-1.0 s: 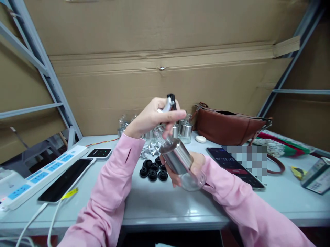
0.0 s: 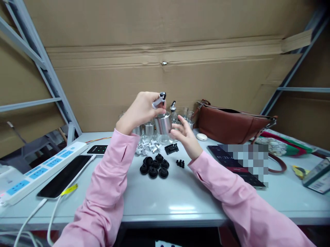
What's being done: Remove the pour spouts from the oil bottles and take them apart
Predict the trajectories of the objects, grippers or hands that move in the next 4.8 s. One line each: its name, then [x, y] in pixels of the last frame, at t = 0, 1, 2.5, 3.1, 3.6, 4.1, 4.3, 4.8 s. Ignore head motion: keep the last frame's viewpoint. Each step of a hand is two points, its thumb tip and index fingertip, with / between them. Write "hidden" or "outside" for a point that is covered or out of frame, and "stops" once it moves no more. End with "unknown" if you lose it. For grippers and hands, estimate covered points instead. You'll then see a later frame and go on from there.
glass oil bottle with steel sleeve: [163, 126] [149, 126] [149, 129] stops
silver pour spout: [158, 102] [151, 113] [165, 143] [168, 152] [159, 142] stops
black spout lever: [164, 97] [155, 111] [170, 140] [171, 147] [183, 179] [177, 161] [181, 147] [177, 147]
left hand: [164, 111]/[162, 110] [150, 116]/[151, 118] [173, 146]/[165, 148] [171, 153]/[166, 154] [163, 143]/[159, 144] stops
right hand: [171, 130]/[177, 116] [175, 129]/[177, 124] [167, 145]/[168, 141] [170, 137]/[177, 147] [182, 172]/[182, 170] [180, 159]/[177, 159] [184, 146]/[181, 146] [179, 144]/[177, 145]

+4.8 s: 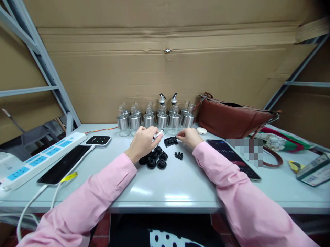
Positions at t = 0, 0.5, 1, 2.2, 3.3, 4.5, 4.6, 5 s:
silver pour spout: [159, 134] [162, 133] [162, 136] [161, 144] [159, 141] stops
small black spout plug: [163, 130] [165, 133] [165, 134] [165, 142] hidden [176, 154] stops
left hand: [162, 135]/[158, 137] [162, 135]/[162, 138] [165, 139]/[164, 138] [163, 145]/[163, 143] [163, 139]/[161, 141] stops
right hand: [178, 137]/[177, 138] [170, 131]/[168, 131] [167, 134]/[164, 135] [166, 144]/[166, 146] [176, 145]/[178, 150] [174, 153]/[178, 154] [173, 154]/[178, 154] [170, 157]/[178, 155]

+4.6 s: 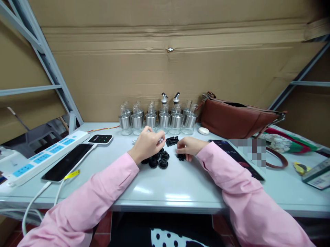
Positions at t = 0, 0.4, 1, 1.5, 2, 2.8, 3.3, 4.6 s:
silver pour spout: [161, 140] [161, 140] [163, 138] [164, 135] [165, 135] [168, 138] [166, 137] [160, 131]
left hand: [164, 139]/[163, 140] [164, 139]/[163, 140] [162, 143]/[166, 135] [166, 139]/[165, 133] [168, 140]/[168, 131] [172, 145]/[172, 133] [172, 143]/[170, 132] [159, 128]/[152, 134]
right hand: [175, 153]/[180, 154] [172, 156]/[180, 154] [165, 140]/[166, 141] [166, 137]/[167, 133] [167, 138]/[165, 133] [173, 136]/[173, 135] [171, 135]/[170, 133] [162, 134]/[167, 134]

